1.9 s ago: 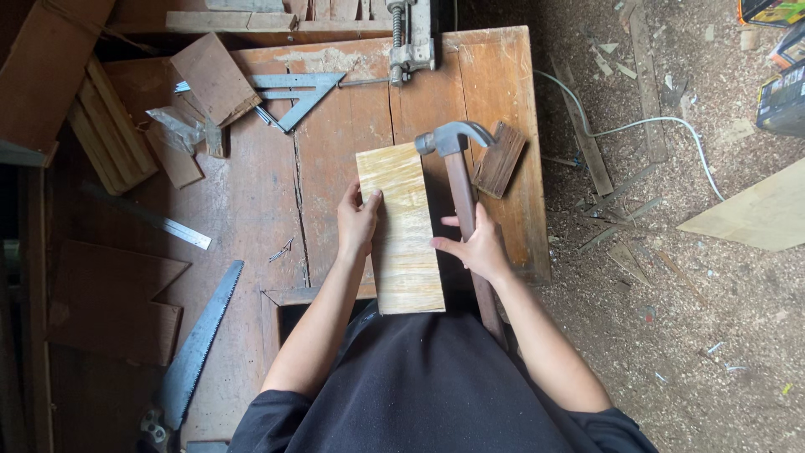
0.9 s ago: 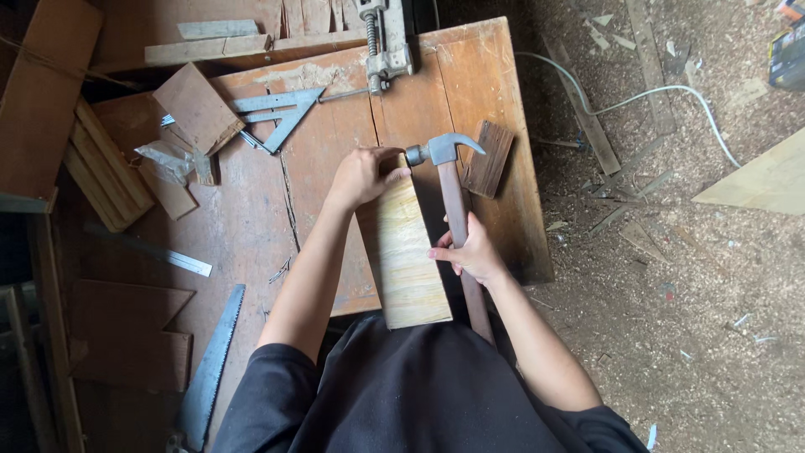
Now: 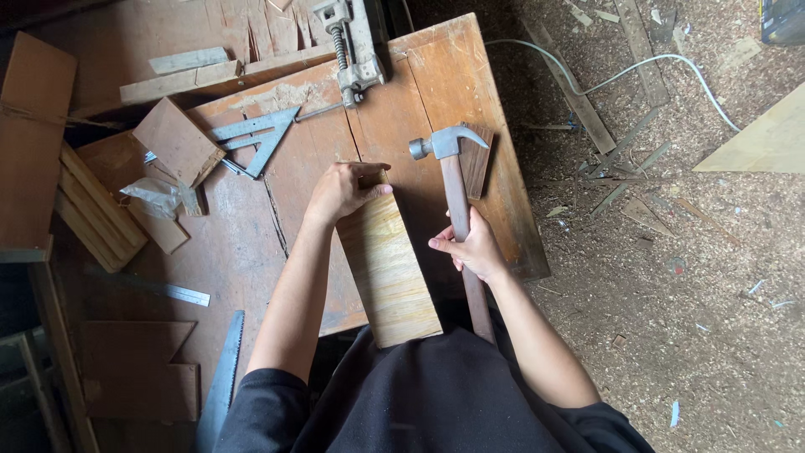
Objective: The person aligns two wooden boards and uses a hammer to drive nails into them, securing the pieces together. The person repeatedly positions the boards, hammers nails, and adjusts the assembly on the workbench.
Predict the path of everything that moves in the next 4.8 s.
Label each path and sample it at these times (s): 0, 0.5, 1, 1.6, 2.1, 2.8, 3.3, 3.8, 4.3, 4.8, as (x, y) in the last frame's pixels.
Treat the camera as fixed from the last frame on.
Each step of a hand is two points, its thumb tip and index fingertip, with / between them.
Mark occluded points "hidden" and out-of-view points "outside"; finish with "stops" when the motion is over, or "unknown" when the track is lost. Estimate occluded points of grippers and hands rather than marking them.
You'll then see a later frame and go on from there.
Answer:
light wooden board: (386, 264) (390, 265) (390, 266) (390, 265) (393, 265) (393, 265) (393, 262) (388, 261) (385, 266) (357, 270)
left hand: (394, 195)/(384, 168) (396, 198)/(382, 171) (398, 201)/(386, 174) (397, 193)/(388, 168) (401, 192)/(389, 164) (399, 191)/(389, 164) (397, 189)/(388, 164) (387, 187)/(379, 165) (367, 199)/(365, 182) (318, 220)/(322, 212)
right hand: (432, 241)/(447, 214) (437, 239)/(454, 212) (441, 231)/(457, 209) (456, 236)/(465, 227) (452, 228)/(466, 205) (460, 232)/(470, 212) (467, 223)/(475, 218) (470, 231)/(479, 216) (468, 236)/(484, 217) (468, 239)/(486, 219)

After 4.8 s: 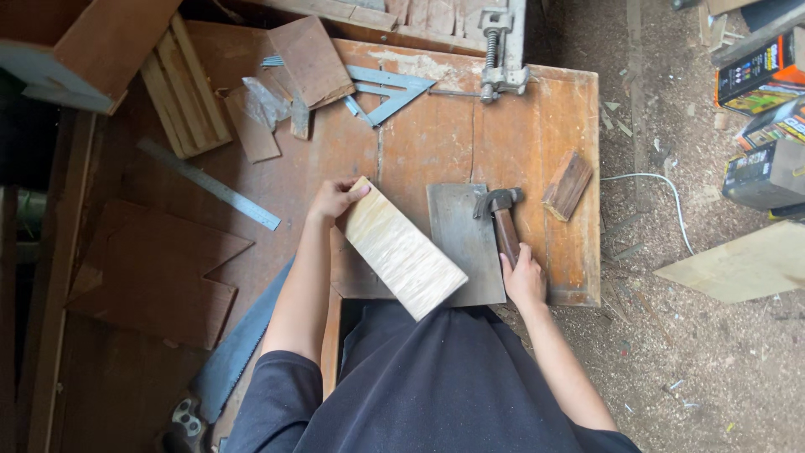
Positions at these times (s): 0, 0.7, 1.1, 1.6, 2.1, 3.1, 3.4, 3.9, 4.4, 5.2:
light wooden board: (400, 249) (405, 217) (427, 212) stops
claw hammer: (507, 235) (487, 225) (464, 226) (481, 227) (483, 227) (503, 238) (504, 250) (511, 252) (508, 260) (522, 235)
small nail: hidden hidden hidden hidden hidden (427, 269) (441, 274) (453, 239) (463, 209) (467, 210)
left hand: (369, 188)/(369, 182) (360, 205)/(334, 174) (368, 242)/(360, 240) (367, 253)/(361, 250) (374, 245)/(374, 241) (427, 268)/(426, 263) (445, 279)/(441, 271) (452, 246)/(451, 231) (462, 210)/(458, 204) (465, 212)/(463, 209)
right hand: (504, 256)/(523, 244) (485, 247)/(497, 230) (467, 247)/(474, 230) (483, 248)/(488, 234) (486, 246)/(490, 234) (506, 259)/(507, 246) (509, 272)/(511, 256) (514, 271)/(516, 260) (513, 279)/(513, 268) (528, 257)/(524, 250)

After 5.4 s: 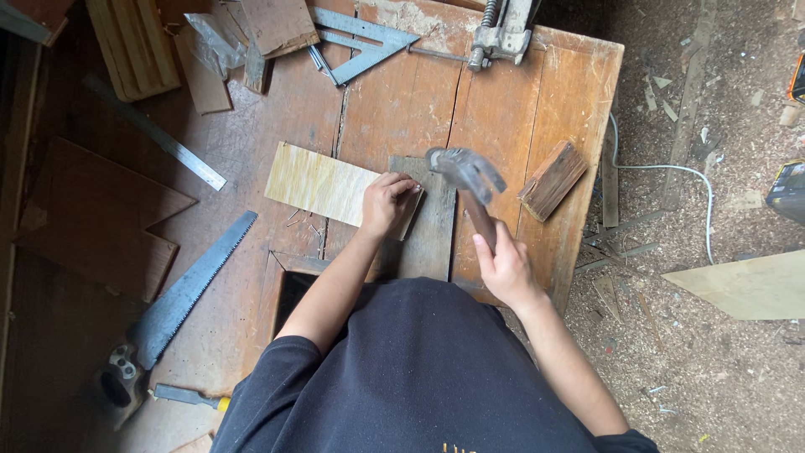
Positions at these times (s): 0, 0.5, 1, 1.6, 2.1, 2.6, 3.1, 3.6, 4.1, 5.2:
light wooden board: (342, 190) (342, 190) (343, 187) (342, 180) (342, 177) (338, 173) (354, 178) (362, 208) (358, 203) (355, 208)
claw hammer: (479, 214) (479, 214) (485, 231) (471, 220) (490, 262) (477, 225) (484, 222) stops
left hand: (415, 189)/(414, 185) (413, 191)/(413, 188) (401, 179)/(394, 155) (402, 179)/(398, 156) (404, 178)/(400, 155) (399, 192)/(391, 147) (361, 221)/(385, 151) (373, 201)/(358, 167) (369, 183)/(352, 164) (389, 232)/(401, 170)
right hand: (478, 238)/(482, 228) (480, 239)/(486, 229) (483, 255)/(490, 236) (471, 239)/(476, 228) (470, 262)/(469, 243) (477, 247)/(480, 243) stops

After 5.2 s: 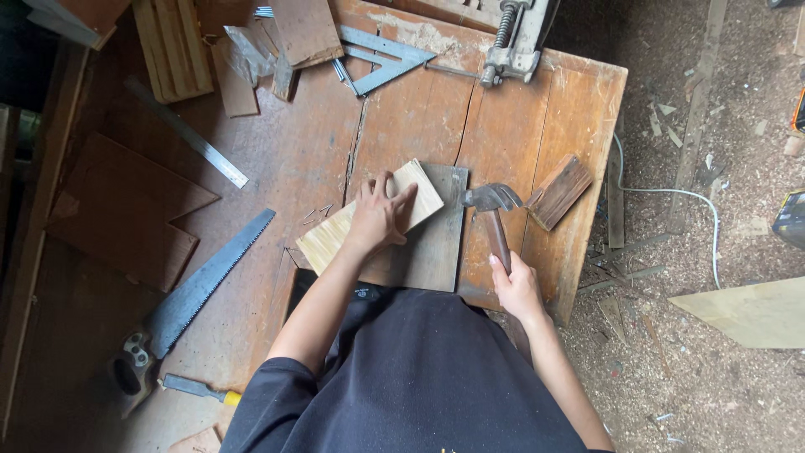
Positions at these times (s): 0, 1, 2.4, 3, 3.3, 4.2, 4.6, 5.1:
light wooden board: (370, 218) (387, 185) (395, 188) (392, 191) (389, 192) (390, 200) (395, 193) (397, 193)
claw hammer: (497, 235) (497, 251) (514, 234) (509, 233) (507, 234) (495, 222) (511, 221) (511, 223)
left hand: (401, 242)/(416, 183) (393, 218)/(447, 189) (437, 227)/(450, 159) (448, 211)/(447, 162) (450, 180)/(444, 170) (451, 178)/(450, 170) (441, 219)/(435, 155) (409, 231)/(433, 165)
right hand: (492, 259)/(492, 264) (483, 270)/(481, 276) (506, 253)/(506, 261) (503, 253)/(502, 260) (500, 253)/(502, 261) (488, 235)/(495, 232) (502, 241)/(507, 244) (502, 244)/(506, 249)

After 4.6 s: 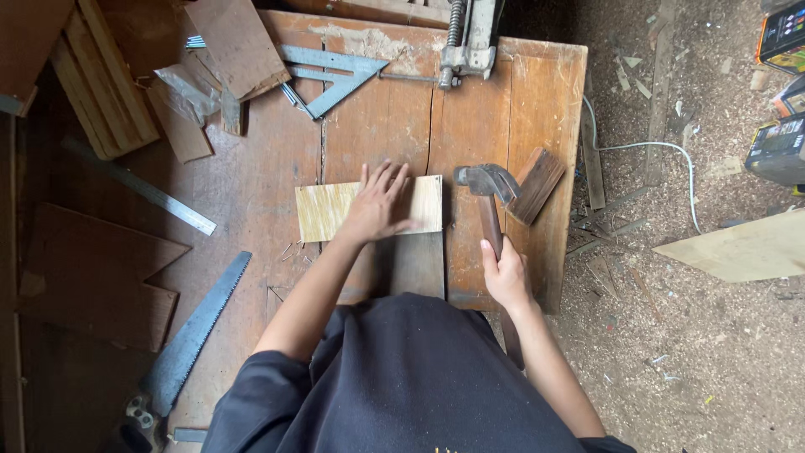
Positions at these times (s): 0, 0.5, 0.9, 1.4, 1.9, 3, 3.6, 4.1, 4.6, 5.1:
claw hammer: (491, 220) (490, 222) (481, 221) (484, 225) (529, 237) (505, 259) (473, 222) (491, 227) (512, 248) (484, 228)
left hand: (420, 227)/(403, 164) (390, 242)/(403, 173) (387, 241)/(404, 174) (402, 232)/(403, 172) (399, 232)/(399, 172) (401, 228)/(401, 171) (402, 226)/(404, 169) (403, 198)/(412, 169) (409, 199)/(410, 183) (411, 198)/(407, 181)
right hand: (485, 242)/(490, 243) (485, 244)/(489, 248) (478, 243)/(481, 244) (481, 245)/(484, 246) (503, 252)/(496, 258) (495, 267)/(501, 249) (471, 240)/(478, 240) (491, 251)/(497, 253) (500, 261)/(499, 237) (485, 241)/(490, 221)

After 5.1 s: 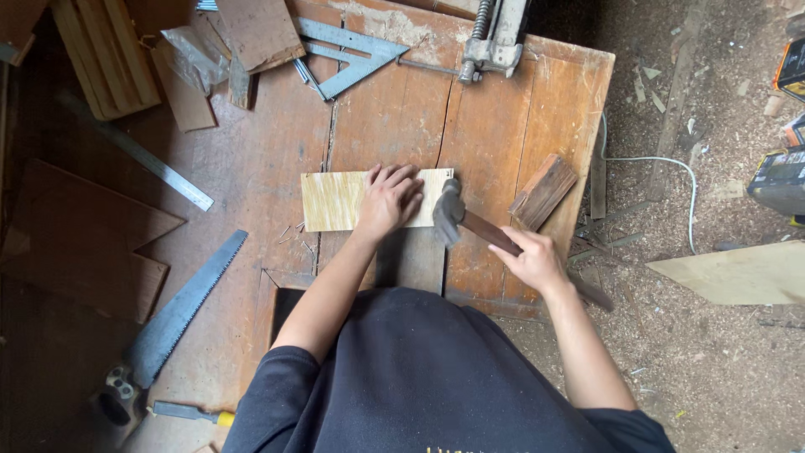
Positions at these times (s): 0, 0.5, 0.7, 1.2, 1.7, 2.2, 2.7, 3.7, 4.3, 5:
light wooden board: (376, 200) (381, 192) (383, 187) (394, 191) stops
claw hammer: (493, 234) (505, 225) (495, 229) (479, 224) (474, 237) (457, 248) (445, 249) (490, 238) stops
left hand: (422, 197)/(421, 179) (410, 234)/(430, 165) (406, 236)/(431, 164) (294, 213)/(290, 211) (318, 197)/(313, 185) (346, 243)/(337, 234) (314, 250)/(311, 248) (330, 180)/(329, 173) (426, 211)/(425, 215) (426, 214)/(425, 210)
right hand: (492, 247)/(499, 227) (501, 246)/(511, 232) (493, 247)/(501, 230) (478, 244)/(485, 227) (482, 262)/(478, 264) (468, 269)/(468, 275) (456, 267)/(461, 273) (496, 257)/(484, 264) stops

